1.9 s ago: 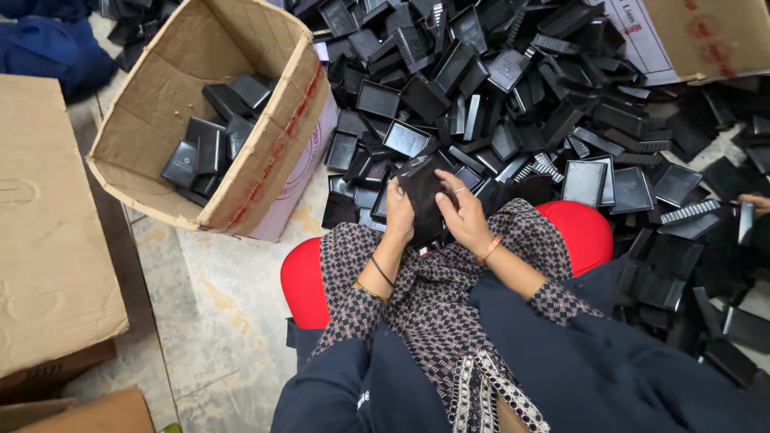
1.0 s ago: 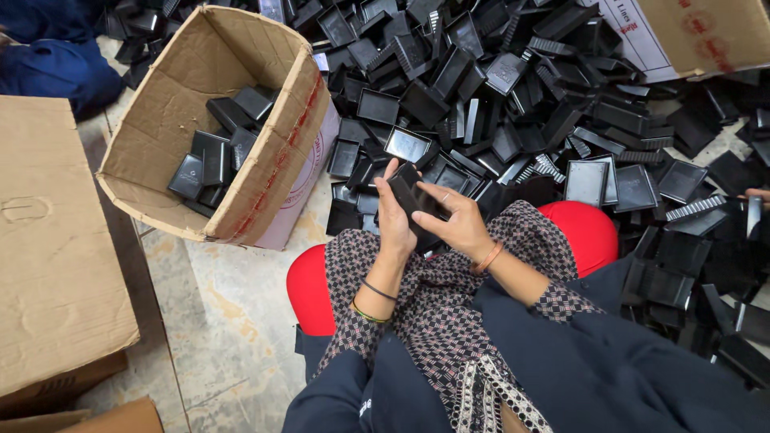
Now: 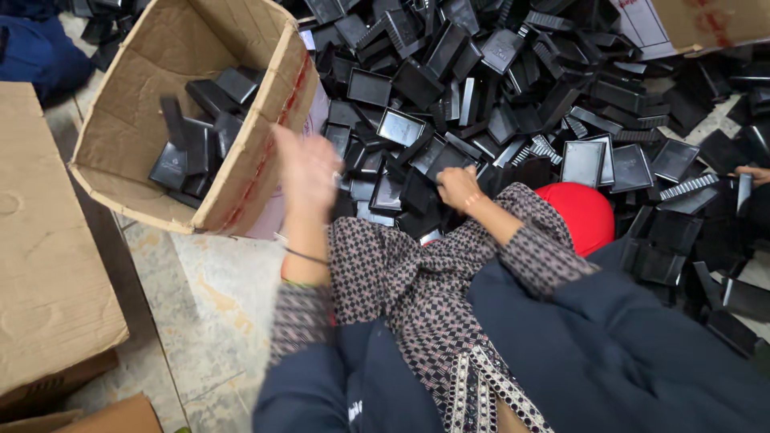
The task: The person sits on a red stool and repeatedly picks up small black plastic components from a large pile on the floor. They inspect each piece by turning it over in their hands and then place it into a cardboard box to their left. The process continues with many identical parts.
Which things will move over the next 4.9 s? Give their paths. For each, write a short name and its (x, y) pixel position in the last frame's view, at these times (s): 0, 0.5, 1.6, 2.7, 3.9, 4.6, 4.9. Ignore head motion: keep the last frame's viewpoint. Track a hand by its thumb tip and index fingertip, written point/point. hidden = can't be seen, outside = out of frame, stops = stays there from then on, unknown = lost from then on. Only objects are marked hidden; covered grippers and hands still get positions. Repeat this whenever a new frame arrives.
black plastic case: hidden (385, 200) (413, 198) (185, 128) stops
black plastic case: hidden hidden hidden (387, 221) (417, 209) (270, 177) (140, 166)
left hand: (275, 131)/(303, 160) (373, 185)/(374, 170) (395, 175)/(393, 160) (377, 197)/(383, 189) (385, 183)/(393, 163) (235, 188)/(254, 167) (291, 175)/(315, 177)
right hand: (437, 195)/(440, 189) (446, 122)/(465, 113) (416, 223)/(420, 184) (384, 193)/(388, 187) (417, 226)/(421, 194) (382, 199)/(383, 180) (382, 179)/(383, 164)

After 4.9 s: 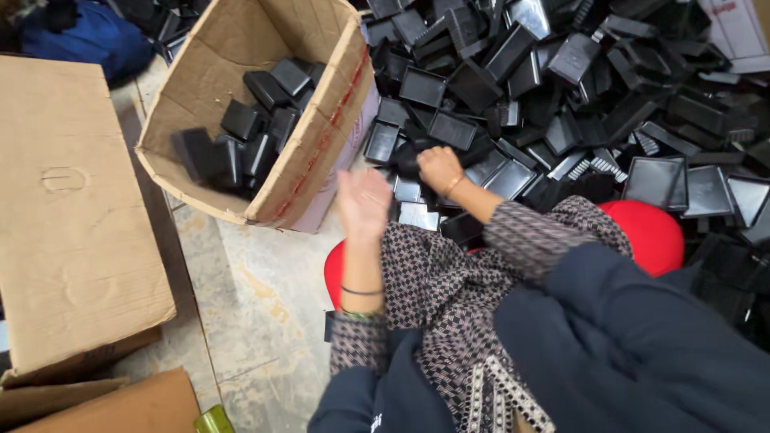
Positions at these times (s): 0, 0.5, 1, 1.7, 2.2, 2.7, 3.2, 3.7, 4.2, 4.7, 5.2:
black plastic case: hidden (295, 123) (251, 110) stops
black plastic case: hidden hidden (453, 210) (466, 207) (448, 224) (194, 132) (250, 138) stops
black plastic case: hidden hidden hidden hidden hidden hidden (361, 205) (454, 190) (452, 190) (366, 147) (212, 144)
left hand: (338, 171)/(361, 175) (297, 140)/(293, 152) (434, 181)/(448, 186) (408, 176)/(440, 161) (436, 201)/(431, 193) (374, 161)/(371, 164) (317, 186)/(340, 175) (412, 173)/(442, 156) (443, 180)/(431, 158) (325, 140)/(326, 117) (354, 203)/(340, 195)
right hand: (425, 180)/(428, 165) (436, 193)/(451, 171) (448, 217)/(459, 194) (462, 226)/(465, 190) (451, 218)/(448, 201) (431, 159)/(436, 160) (404, 181)/(385, 176) (453, 202)/(464, 164) (457, 211)/(461, 170) (414, 176)/(406, 159) (390, 187)/(389, 181)

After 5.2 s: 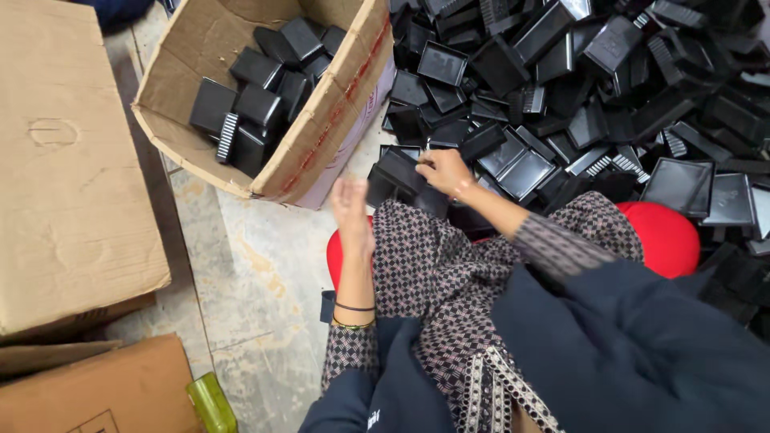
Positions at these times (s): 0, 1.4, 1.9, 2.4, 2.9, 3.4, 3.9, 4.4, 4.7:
black plastic case: hidden (492, 157) (464, 181) (343, 149) (214, 116) stops
black plastic case: hidden hidden hidden hidden (368, 212) (374, 183) (440, 223) (460, 181) (456, 195)
black plastic lid: hidden hidden hidden (424, 163) (424, 163) (425, 167) (448, 174) hidden hidden
left hand: (361, 181)/(346, 171) (454, 136)/(480, 136) (412, 138)/(454, 139) (219, 78)/(198, 77) (357, 229)/(366, 236) (358, 165)/(357, 156) (422, 171)/(438, 175) (413, 151)/(445, 143) (405, 153)/(445, 147)
right hand: (399, 168)/(398, 161) (492, 185)/(512, 146) (464, 223)/(474, 178) (379, 150)/(378, 108) (375, 212)/(366, 192) (415, 183)/(409, 167) (475, 164)/(468, 159) (469, 201)/(472, 164) (460, 232)/(472, 182)

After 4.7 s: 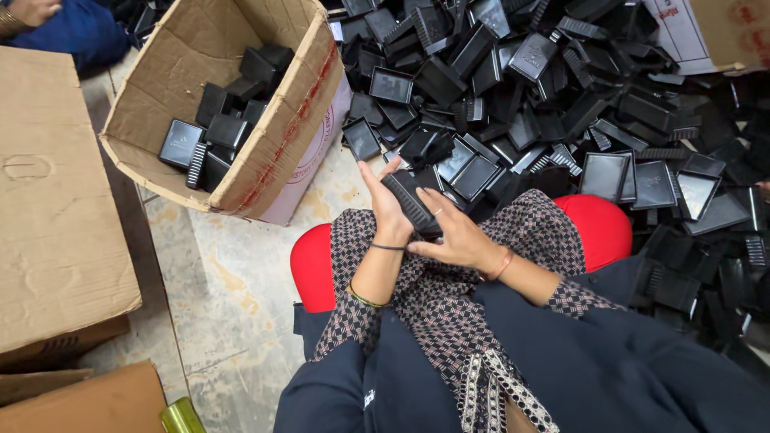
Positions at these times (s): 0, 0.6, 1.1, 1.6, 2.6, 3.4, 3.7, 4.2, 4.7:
black plastic case: (411, 201) (202, 108) hidden hidden hidden hidden hidden hidden hidden
black plastic case: hidden (374, 213) (362, 175) (395, 207) (195, 112) (196, 153) stops
black plastic case: hidden hidden hidden hidden hidden (352, 219) (413, 195) (424, 192) (342, 153)
left hand: (363, 166)/(402, 159) (254, 137)/(226, 140) (339, 155)/(348, 147) (350, 185)/(383, 171) (182, 112)/(222, 123) (334, 193)/(337, 188) (418, 186)/(414, 180) (391, 166)/(408, 149) (327, 137)/(308, 112)
right hand: (416, 234)/(421, 186) (401, 213)/(397, 202) (421, 199)/(408, 185) (426, 215)/(423, 185) (382, 188)/(380, 176) (418, 187)/(422, 177) (427, 200)/(431, 173) (428, 218)/(433, 181) (382, 180)/(373, 169)

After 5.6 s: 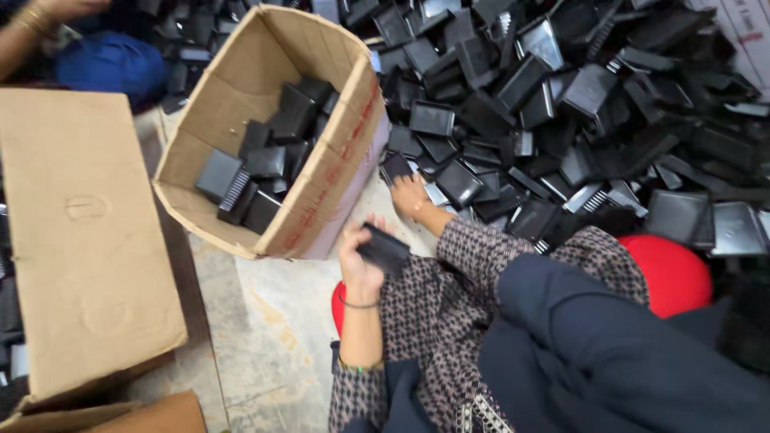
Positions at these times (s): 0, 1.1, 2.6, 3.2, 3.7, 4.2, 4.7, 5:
black plastic case: (384, 250) (451, 232) (220, 171) (220, 171) (220, 171) hidden hidden hidden
black plastic case: hidden hidden (463, 208) (451, 235) (264, 157) (222, 173) stops
black plastic case: hidden hidden hidden hidden hidden (424, 201) (381, 231) (388, 230)
left hand: (358, 232)/(355, 223) (399, 196)/(438, 188) (439, 200)/(452, 202) (398, 197)/(441, 190) (220, 198)/(231, 183) (395, 216)/(427, 216) (362, 209)/(362, 210) (363, 211)/(366, 211)
right hand: (400, 194)/(401, 188) (461, 280)/(469, 234) (476, 222)/(482, 190) (461, 278)/(466, 233) (434, 200)/(433, 183) (422, 217)/(424, 177) (425, 163)/(420, 138) (424, 194)/(421, 182)

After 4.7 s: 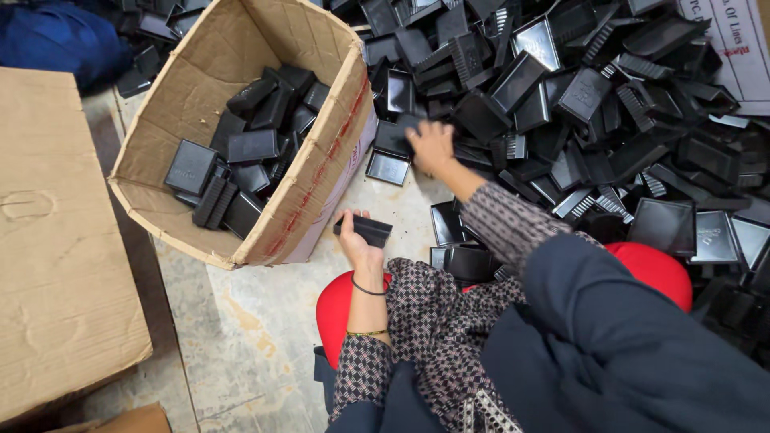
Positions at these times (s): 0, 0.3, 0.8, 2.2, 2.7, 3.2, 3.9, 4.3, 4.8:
black plastic case: (363, 229) (370, 227) (391, 227) (439, 216) (442, 220) (353, 193) (240, 128) stops
black plastic lid: hidden (425, 150) (421, 209) (480, 220) hidden hidden hidden hidden hidden
black plastic tray: hidden hidden hidden hidden hidden hidden (462, 207) (391, 207) (510, 214)
left hand: (345, 207)/(345, 207) (346, 209)/(349, 209) (367, 203)/(367, 204) (411, 196)/(440, 183) (454, 218)/(437, 184) (356, 197)/(349, 198) (461, 216)/(431, 204) (353, 203)/(353, 184) (454, 199)/(459, 197)
right hand: (412, 160)/(406, 134) (410, 193)/(408, 180) (452, 199)/(444, 196) (472, 252)/(479, 208) (471, 256)/(468, 220) (479, 227)/(476, 221) (479, 204)/(486, 196) (454, 221)/(456, 209) (521, 211)/(519, 198)

